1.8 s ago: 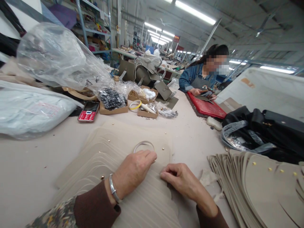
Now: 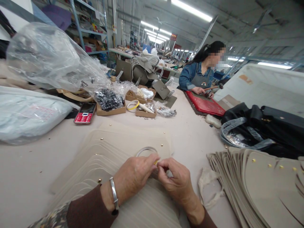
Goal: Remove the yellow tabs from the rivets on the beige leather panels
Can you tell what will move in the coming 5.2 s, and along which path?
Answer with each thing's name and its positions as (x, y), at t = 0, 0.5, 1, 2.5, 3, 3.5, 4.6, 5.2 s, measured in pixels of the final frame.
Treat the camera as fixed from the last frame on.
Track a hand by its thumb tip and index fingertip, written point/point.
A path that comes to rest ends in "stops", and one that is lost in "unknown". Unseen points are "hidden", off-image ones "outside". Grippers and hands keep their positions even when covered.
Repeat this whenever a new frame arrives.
thin tape roll: (147, 156) (150, 160) (142, 154) (145, 156) (145, 157) (142, 153) (141, 154) (143, 156)
small yellow tab: (156, 163) (163, 163) hidden hidden hidden hidden hidden hidden
small yellow tab: hidden hidden hidden (157, 164) (162, 162) (165, 160) hidden hidden
left hand: (155, 167)/(158, 164) (157, 171)/(157, 179) (149, 165)/(151, 170) (157, 168)/(162, 155) (154, 167)/(155, 170) (151, 165)/(151, 169) (150, 163)/(151, 168) (154, 165)/(160, 153)
right hand: (163, 167)/(159, 171) (166, 159)/(167, 164) (162, 167)/(164, 172) (162, 167)/(157, 167) (163, 169)/(160, 171) (166, 159)/(168, 165) (163, 160)/(161, 164) (160, 165)/(154, 164)

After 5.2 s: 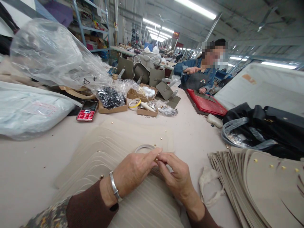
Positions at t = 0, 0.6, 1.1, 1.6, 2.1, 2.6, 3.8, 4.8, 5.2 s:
thin tape roll: (145, 153) (147, 152) (139, 146) (132, 150) (133, 156) (139, 152) (135, 153) (133, 154) (133, 151)
left hand: (155, 162)/(161, 151) (156, 159)/(155, 165) (147, 155)/(149, 158) (138, 160)/(142, 165) (140, 168)/(142, 173) (146, 166)/(154, 156) (143, 165)/(145, 170) (142, 165)/(144, 169) (144, 163)/(144, 166)
right hand: (161, 162)/(155, 162) (163, 155)/(163, 159) (159, 155)/(158, 160) (160, 156)/(159, 160) (158, 152)/(157, 155) (160, 158)/(156, 156) (160, 167)/(160, 172) (157, 171)/(155, 175) (166, 158)/(162, 157)

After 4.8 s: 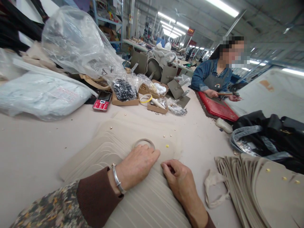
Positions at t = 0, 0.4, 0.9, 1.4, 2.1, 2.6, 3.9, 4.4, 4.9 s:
thin tape roll: (144, 147) (144, 144) (145, 143) (143, 140) (151, 149) (153, 149) (147, 147) (152, 146) (152, 150)
left hand: (152, 158)/(154, 162) (154, 156)/(153, 159) (154, 154)/(153, 157) (148, 150)/(150, 155) (158, 161)/(166, 154) (159, 160)/(160, 167) (155, 159)/(156, 164) (158, 159)/(159, 162) (160, 162)/(168, 153)
right hand: (165, 166)/(163, 169) (175, 155)/(171, 154) (166, 157)/(164, 160) (170, 153)/(166, 152) (166, 161)/(162, 162) (168, 156)/(168, 161) (165, 160)/(164, 164) (167, 161)/(167, 163) (168, 162)/(163, 163)

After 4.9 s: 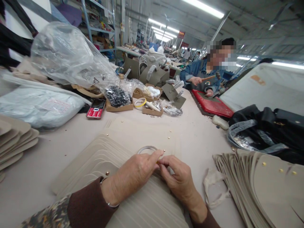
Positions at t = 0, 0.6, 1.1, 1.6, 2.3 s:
thin tape roll: (147, 154) (148, 153) (140, 150) (149, 155) (141, 150)
left hand: (155, 166)/(163, 155) (157, 163)/(156, 169) (149, 161)/(151, 164) (159, 174)/(158, 174) (148, 161)/(151, 165)
right hand: (163, 165)/(158, 167) (166, 152)/(167, 156) (165, 150)/(165, 156) (145, 156)/(145, 161) (165, 155)/(163, 158)

